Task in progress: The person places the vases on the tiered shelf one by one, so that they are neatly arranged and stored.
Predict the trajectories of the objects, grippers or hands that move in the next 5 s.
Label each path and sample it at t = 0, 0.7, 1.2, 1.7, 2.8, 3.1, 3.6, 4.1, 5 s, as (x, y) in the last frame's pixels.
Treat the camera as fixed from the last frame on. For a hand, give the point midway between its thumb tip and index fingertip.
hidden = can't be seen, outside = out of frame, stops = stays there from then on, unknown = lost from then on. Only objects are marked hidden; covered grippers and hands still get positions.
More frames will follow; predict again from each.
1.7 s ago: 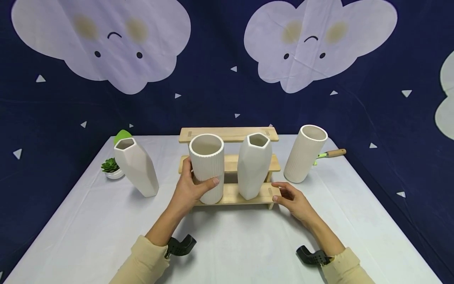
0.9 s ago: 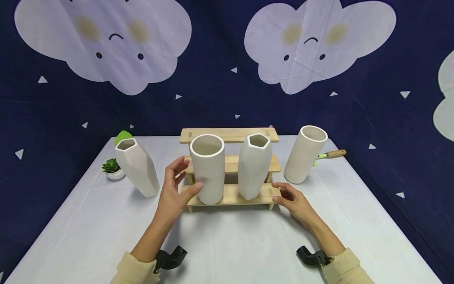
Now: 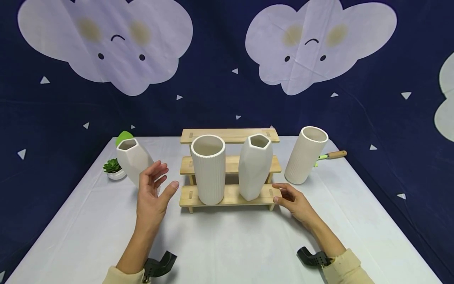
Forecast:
left hand: (168, 172) (152, 170) (145, 169) (136, 168) (129, 165) (132, 164) (135, 165) (137, 166) (139, 167)

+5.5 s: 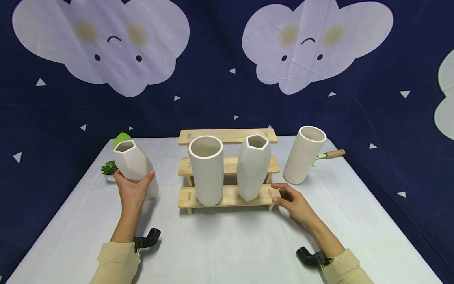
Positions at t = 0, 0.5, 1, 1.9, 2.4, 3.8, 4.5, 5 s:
white faceted vase: (137, 169) (137, 169) (136, 167) (134, 153) (135, 141) (161, 109) (185, 100) (194, 99)
left hand: (137, 169) (138, 169) (137, 167) (136, 151) (138, 140) (165, 107) (187, 99) (196, 99)

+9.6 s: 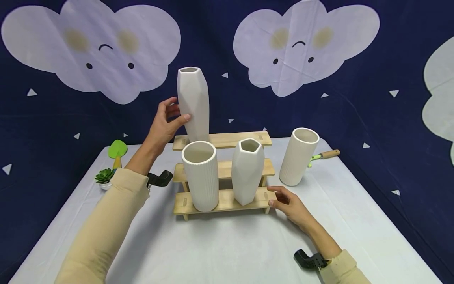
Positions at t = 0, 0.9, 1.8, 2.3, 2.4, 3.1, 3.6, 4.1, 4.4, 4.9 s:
left hand: (182, 106) (168, 126) (172, 163) (173, 181) (174, 183) (180, 194) (179, 196) (182, 201) stops

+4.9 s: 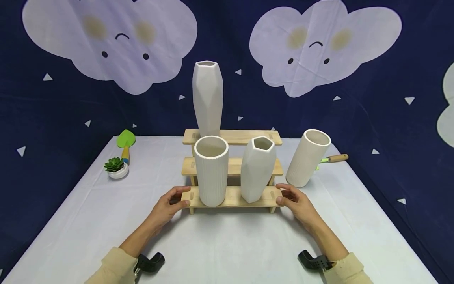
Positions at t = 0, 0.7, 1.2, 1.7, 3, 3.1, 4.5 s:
right hand: (277, 192) (287, 185) (299, 179) (310, 176) (312, 162) (311, 163) (307, 159)

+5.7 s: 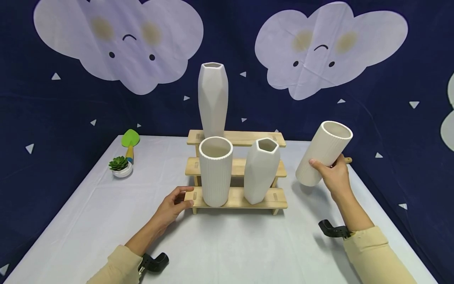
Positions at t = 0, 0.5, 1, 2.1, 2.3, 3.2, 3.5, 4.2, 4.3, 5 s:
white ribbed cylindrical vase: (323, 154) (326, 144) (324, 137) (314, 117) (312, 115) (291, 102) (284, 101) (270, 100) (269, 101) (261, 104)
right hand: (320, 154) (321, 145) (320, 138) (310, 117) (307, 114) (286, 102) (280, 101) (267, 101) (265, 102) (258, 105)

